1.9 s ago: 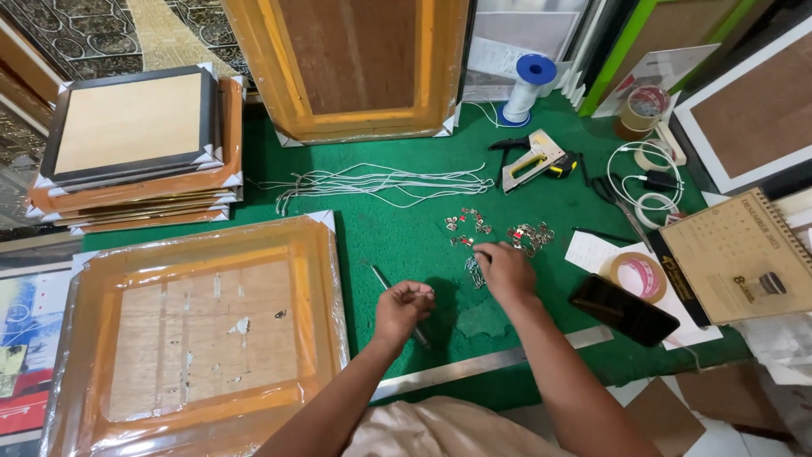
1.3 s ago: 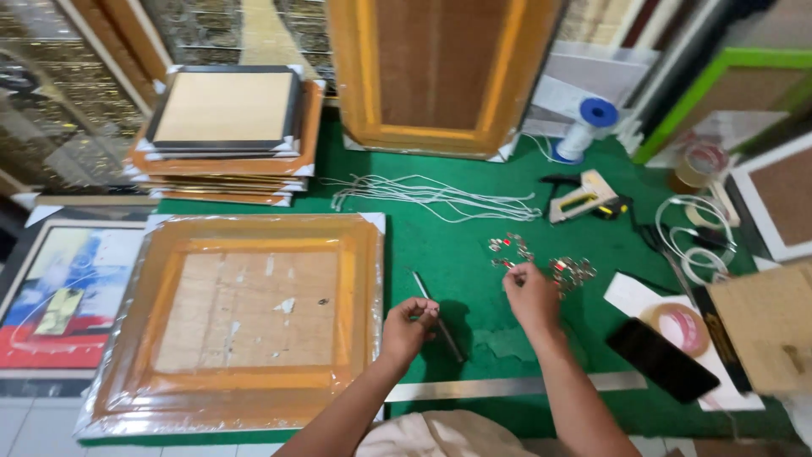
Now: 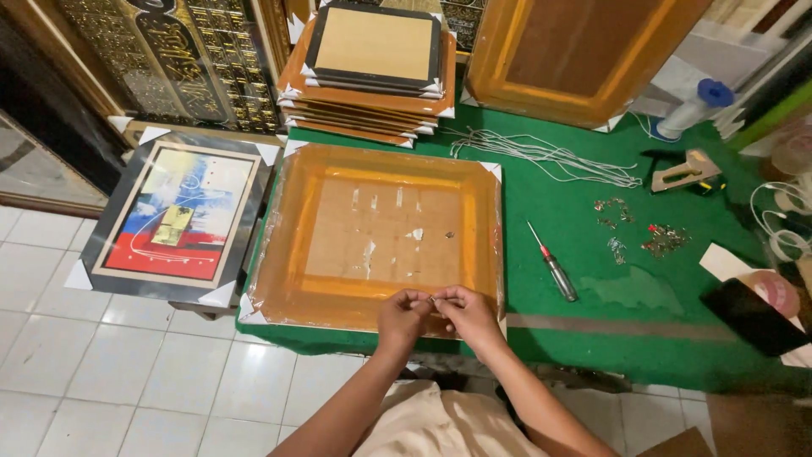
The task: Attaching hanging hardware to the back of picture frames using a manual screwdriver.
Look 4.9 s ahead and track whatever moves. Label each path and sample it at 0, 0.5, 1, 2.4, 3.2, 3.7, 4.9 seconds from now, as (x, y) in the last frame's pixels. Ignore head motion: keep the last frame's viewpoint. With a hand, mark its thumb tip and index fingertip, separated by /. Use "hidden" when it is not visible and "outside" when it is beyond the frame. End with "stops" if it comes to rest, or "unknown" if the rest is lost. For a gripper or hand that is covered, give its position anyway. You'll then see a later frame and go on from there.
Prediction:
screwdriver with red and dark handle: (552, 263) (552, 263) (550, 259) (451, 315) (438, 314) (427, 316) (433, 319)
small metal ring hanger: (428, 300) (437, 280) (429, 291) (413, 324) (416, 326) (415, 325) (422, 329)
small silver screw: (433, 298) (441, 278) (432, 289) (417, 321) (418, 323) hidden hidden
left hand: (431, 302)/(429, 299) (438, 286)/(437, 279) (428, 298)/(431, 290) (409, 327)/(412, 321) (410, 327)/(414, 324) (412, 328)/(416, 324) (422, 333)/(419, 325)
right hand: (435, 303)/(433, 296) (445, 281)/(444, 275) (540, 275)/(554, 266) (456, 330)/(454, 312) (444, 328)/(436, 320) (428, 308)/(428, 319) (427, 309)/(450, 303)

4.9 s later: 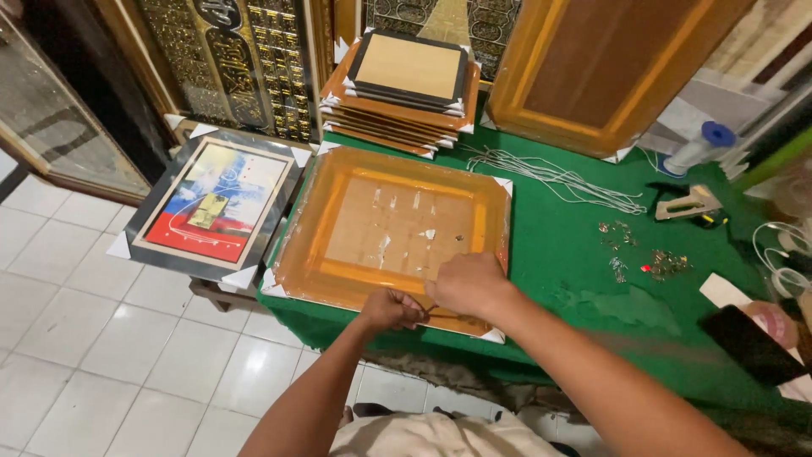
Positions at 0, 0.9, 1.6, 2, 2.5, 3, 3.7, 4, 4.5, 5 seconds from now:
right hand: (430, 287)/(452, 288) (433, 291)/(442, 284) (429, 287)/(439, 307) (449, 296)/(428, 287) (426, 287)/(439, 302) (453, 293)/(439, 304) (450, 288)/(434, 298) (433, 295)/(432, 303) (462, 300)/(437, 293) (437, 282)/(446, 300)

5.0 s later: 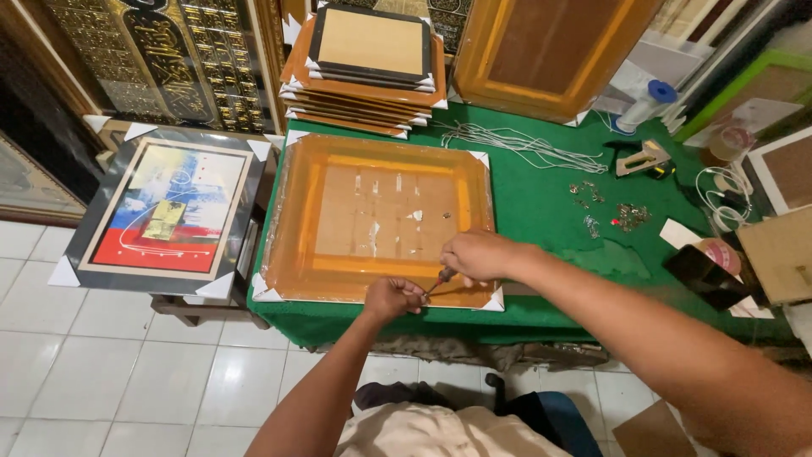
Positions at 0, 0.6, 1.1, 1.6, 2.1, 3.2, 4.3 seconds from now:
right hand: (446, 260)/(457, 276) (466, 260)/(449, 277) (436, 269)/(446, 279) (464, 272)/(450, 270) (437, 267)/(450, 278) (458, 268)/(446, 262) (451, 267)/(446, 278)

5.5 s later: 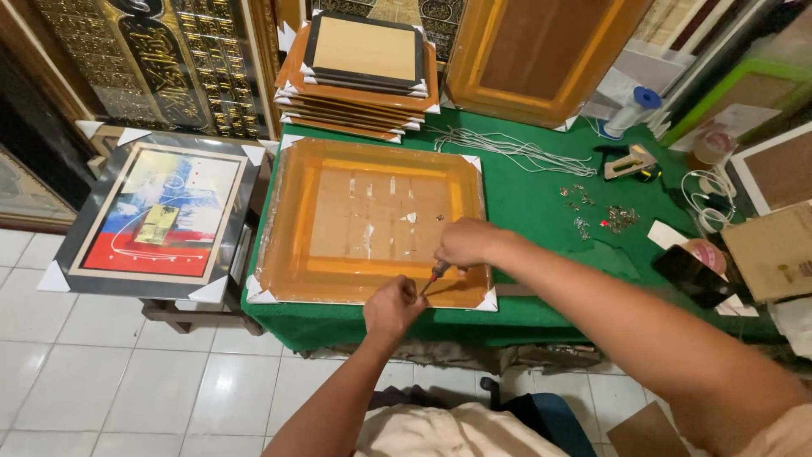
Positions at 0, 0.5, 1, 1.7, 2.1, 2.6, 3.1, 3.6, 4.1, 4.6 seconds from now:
left hand: (429, 296)/(410, 296) (427, 299)/(411, 296) (426, 297)/(411, 293) (429, 293)/(409, 296) (430, 294)/(406, 284) (424, 300)/(411, 289) (423, 301)/(395, 261) stops
right hand: (434, 263)/(447, 269) (449, 273)/(447, 272) (446, 268)/(459, 274) (434, 267)/(439, 273) (452, 272)/(446, 277) (435, 271)/(441, 277) (443, 276)/(439, 279) (439, 284)/(430, 256) (423, 280)/(430, 274) (444, 280)/(426, 265)

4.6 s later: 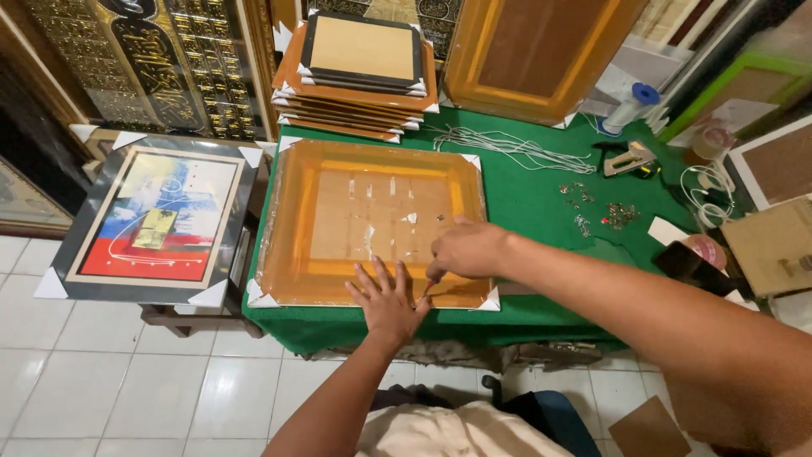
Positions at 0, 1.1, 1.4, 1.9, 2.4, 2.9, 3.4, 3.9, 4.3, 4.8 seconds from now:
right hand: (449, 279)/(431, 264) (433, 283)/(442, 281) (428, 268)/(433, 269) (443, 274)/(455, 282) (436, 273)/(446, 273) (430, 284)/(436, 284) (457, 270)/(444, 271) (424, 274)/(427, 276) (427, 267)/(438, 269) (430, 271)/(434, 280)

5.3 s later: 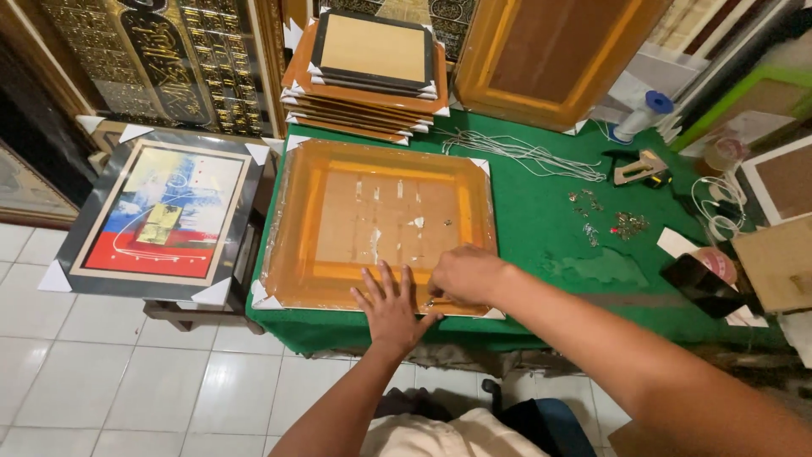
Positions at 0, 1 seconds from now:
screwdriver with red and dark handle: (436, 293) (465, 332)
right hand: (448, 299)/(448, 290) (477, 340)/(472, 329)

